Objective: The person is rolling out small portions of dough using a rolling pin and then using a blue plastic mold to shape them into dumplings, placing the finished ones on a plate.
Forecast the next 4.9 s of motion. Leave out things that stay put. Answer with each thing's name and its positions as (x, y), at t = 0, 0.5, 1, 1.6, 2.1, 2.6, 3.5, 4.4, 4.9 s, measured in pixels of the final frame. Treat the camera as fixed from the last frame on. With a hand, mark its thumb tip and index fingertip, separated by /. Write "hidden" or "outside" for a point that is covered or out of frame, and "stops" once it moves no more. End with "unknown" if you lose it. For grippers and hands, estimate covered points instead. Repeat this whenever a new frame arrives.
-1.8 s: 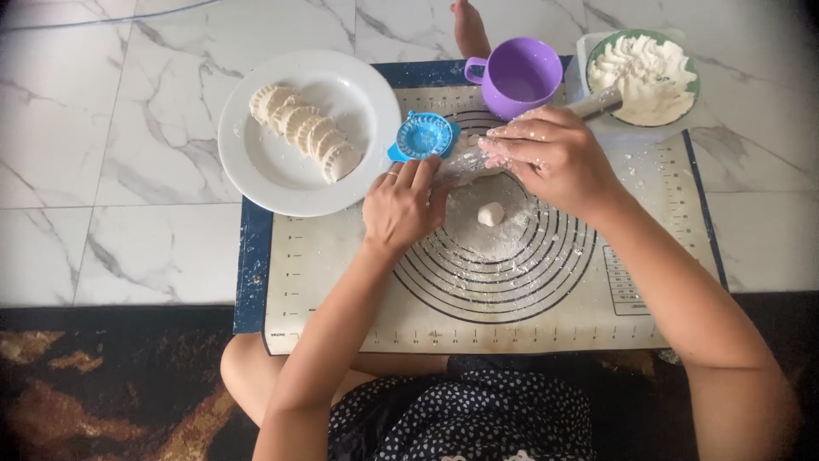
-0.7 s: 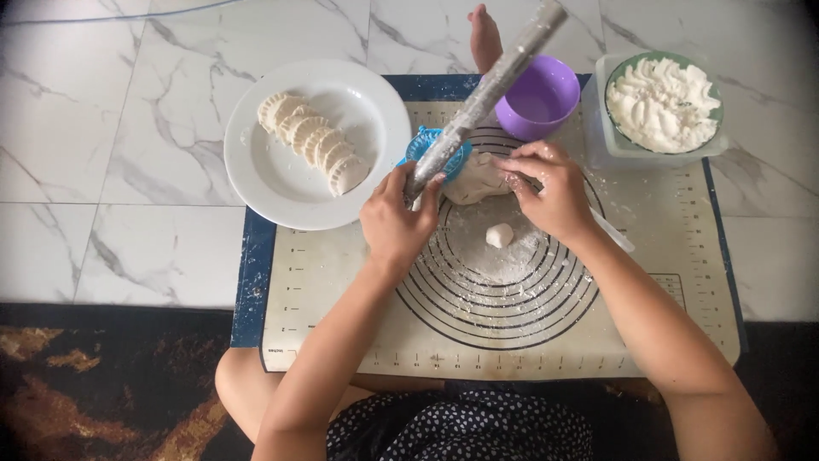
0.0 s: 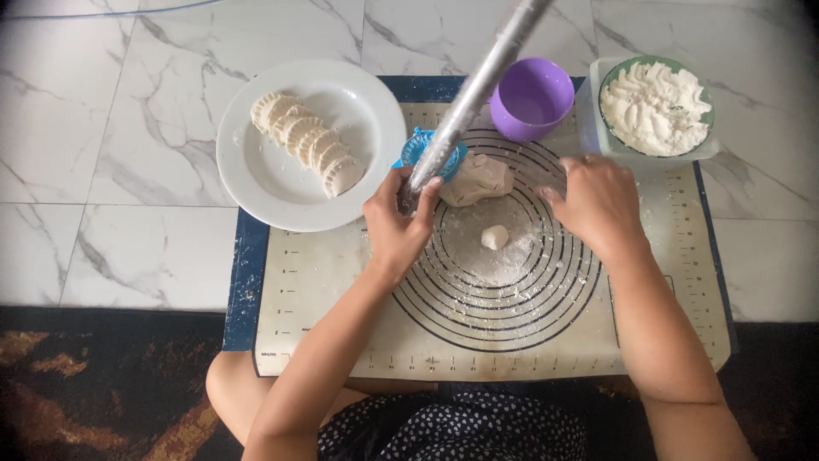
metal rolling pin: (476, 92) (458, 90) (485, 103) (470, 89) (487, 98) (496, 100) (492, 107) stops
clear plastic knife: (569, 183) (560, 172) (541, 143) (506, 175) (504, 179) (501, 183) (505, 182) (506, 180) (513, 173)
left hand: (434, 181)/(424, 177) (431, 185)/(451, 182) (446, 187)/(451, 181) (450, 188)/(438, 173) (460, 197)/(439, 174) (454, 199)/(439, 169) (453, 205)/(438, 175) (444, 202)/(440, 173) (444, 206)/(440, 174)
right hand: (548, 193)/(566, 170) (559, 182)/(561, 168) (529, 130)/(520, 134) (476, 177)/(467, 186) (476, 177)/(470, 187) (475, 178)/(468, 191) (477, 177)/(472, 183) (486, 173)/(472, 185) (487, 167)/(480, 179)

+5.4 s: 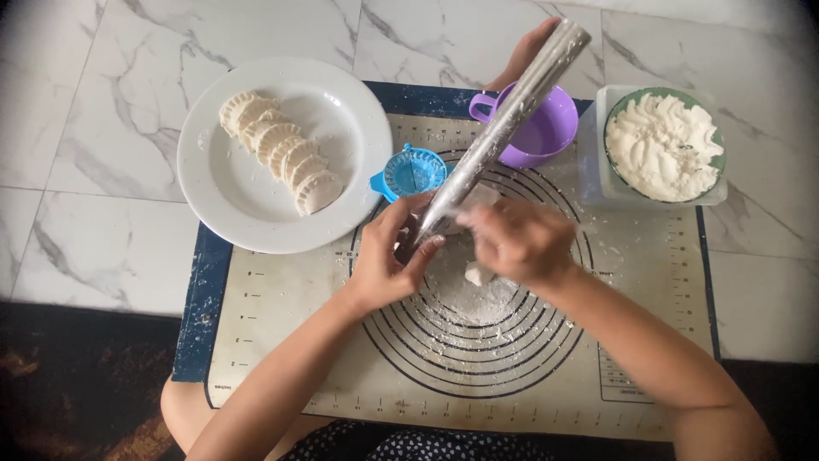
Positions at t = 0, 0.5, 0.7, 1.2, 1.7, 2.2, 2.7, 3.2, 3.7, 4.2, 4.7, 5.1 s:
metal rolling pin: (490, 141) (500, 144) (503, 155) (499, 147) (502, 150) (499, 147) (496, 143) (495, 149) (493, 152) (490, 153) (506, 158) (502, 157)
clear plastic knife: (517, 223) (518, 222) (547, 190) (542, 195) (537, 200) (522, 218) (511, 226) (513, 230) (518, 227) (505, 232) (497, 245) (500, 245)
left hand: (438, 238)/(435, 199) (444, 241)/(436, 202) (447, 244)/(444, 204) (442, 245)/(440, 202) (440, 242)/(438, 204) (438, 239)/(436, 202) (432, 232)/(429, 194) (435, 245)/(435, 207) (443, 241)/(437, 202) (435, 244)/(431, 210) (433, 240)/(436, 206) (426, 238)/(419, 207)
right hand: (490, 207)/(473, 217) (496, 208)/(471, 215) (525, 178)/(512, 181) (528, 185)/(509, 188) (515, 185)/(499, 190) (503, 198)/(486, 203) (485, 210)/(468, 219) (483, 217)/(471, 227) (495, 210)/(483, 220) (480, 215)/(466, 228) (467, 231)/(454, 234) (473, 229)/(460, 237)

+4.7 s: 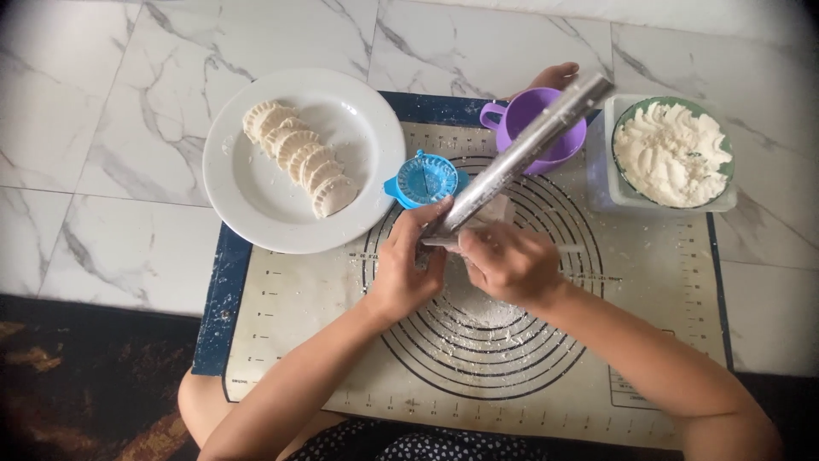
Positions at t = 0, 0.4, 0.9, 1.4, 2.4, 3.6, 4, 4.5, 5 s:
metal rolling pin: (512, 163) (508, 161) (513, 162) (504, 171) (520, 275) (506, 270) (502, 260) stops
clear plastic knife: (503, 245) (507, 245) (521, 242) (548, 238) (621, 275) stops
left hand: (441, 242)/(445, 208) (435, 239)/(428, 208) (434, 233)/(431, 207) (442, 241)/(428, 207) (484, 280)/(493, 261) (494, 267)/(445, 189) (485, 236)/(430, 168) (483, 227)/(426, 161) (488, 242)/(434, 171)
right hand: (474, 232)/(462, 236) (481, 230)/(468, 239) (491, 226)/(477, 235) (498, 237)/(516, 236) (544, 273)/(532, 254) (518, 262)/(544, 199) (517, 241)/(543, 181) (517, 233)/(545, 176) (520, 236)/(546, 183)

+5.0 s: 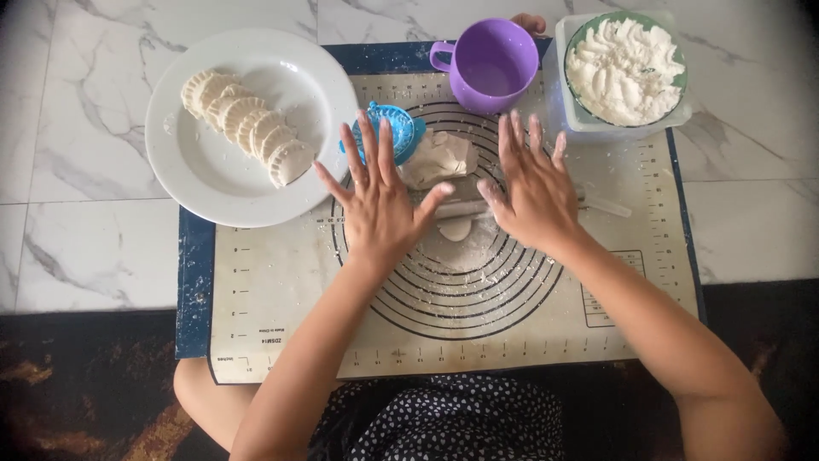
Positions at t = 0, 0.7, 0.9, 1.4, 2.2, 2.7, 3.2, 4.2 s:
metal rolling pin: (466, 207) (466, 208) (469, 222) (466, 219) (466, 206) (469, 223) (563, 185) (596, 167)
left hand: (449, 188)/(384, 123) (455, 195)/(392, 127) (458, 227)/(393, 155) (458, 218)/(392, 148) (459, 192)/(396, 123) (452, 227)/(372, 160) (467, 253)/(458, 194) (464, 221)/(454, 186)
right hand: (479, 176)/(501, 117) (476, 176)/(502, 120) (483, 211)/(503, 154) (479, 204)/(503, 143) (475, 178)/(501, 127) (494, 237)/(502, 187) (598, 212)/(601, 183) (590, 199)/(593, 187)

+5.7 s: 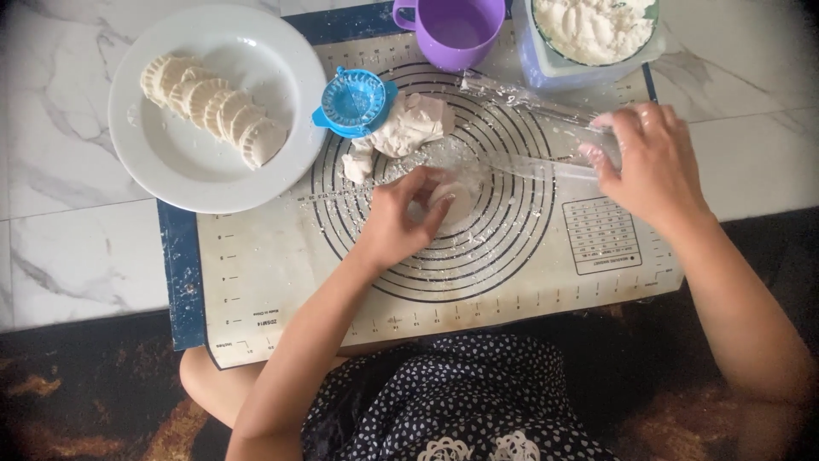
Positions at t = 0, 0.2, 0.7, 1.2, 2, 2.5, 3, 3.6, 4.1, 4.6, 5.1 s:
metal rolling pin: (563, 115) (572, 111) (455, 208) (448, 207) (451, 215) (454, 224) (453, 211) (450, 203) (449, 199) (456, 220) (453, 224)
small round dough piece: (449, 202) (445, 214) stops
left hand: (444, 204)/(445, 176) (435, 199)/(426, 205) (433, 158)/(365, 101) (426, 166)/(351, 113) (441, 209)/(363, 144) (447, 235)/(376, 162) (438, 206)/(372, 139) (441, 180)/(374, 113) (445, 182)/(378, 111) (457, 230)/(380, 153) (455, 233)/(379, 156)
right hand: (597, 150)/(601, 120) (610, 146)/(618, 105) (506, 209)/(501, 187) (477, 172)/(502, 112) (476, 191)/(497, 133) (481, 216)/(504, 153) (477, 182)/(502, 125) (470, 159)/(490, 108) (465, 154)/(488, 99) (479, 193)/(501, 139) (478, 199)/(502, 140)

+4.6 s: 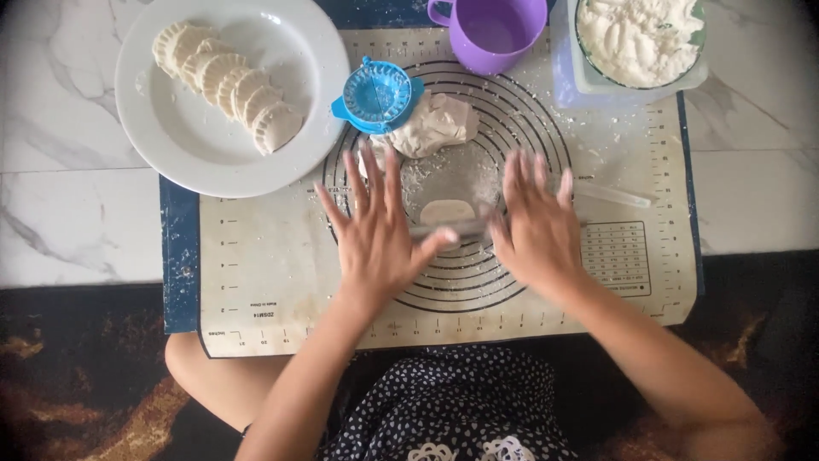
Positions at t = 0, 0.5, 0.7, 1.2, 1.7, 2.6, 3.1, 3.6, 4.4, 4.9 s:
metal rolling pin: (458, 228) (455, 231) (458, 207) (460, 217) (467, 245) (602, 152) stops
clear plastic knife: (585, 188) (585, 188) (585, 188) (585, 188) (585, 188) (585, 188) (582, 197) (537, 222) (495, 266) (551, 237)
small round dough piece: (448, 222) (445, 219) (445, 223) (446, 221) (446, 227) (449, 226) (450, 225) (450, 227) (446, 243) (455, 213)
left hand: (458, 237)/(387, 151) (456, 240)/(386, 154) (454, 182)/(396, 104) (457, 216)/(383, 133) (459, 263)/(383, 172) (449, 246)/(449, 196) (445, 236)/(440, 191) (460, 248)/(441, 182) (449, 236)/(441, 224) (451, 217)/(446, 203)
right hand: (484, 202)/(512, 149) (482, 208)/(512, 150) (473, 157)/(508, 97) (471, 183)/(504, 128) (472, 254)/(504, 183) (616, 173)/(627, 145) (606, 211)/(599, 188) (548, 229)/(539, 217) (497, 270)/(488, 269) (608, 187)/(622, 144)

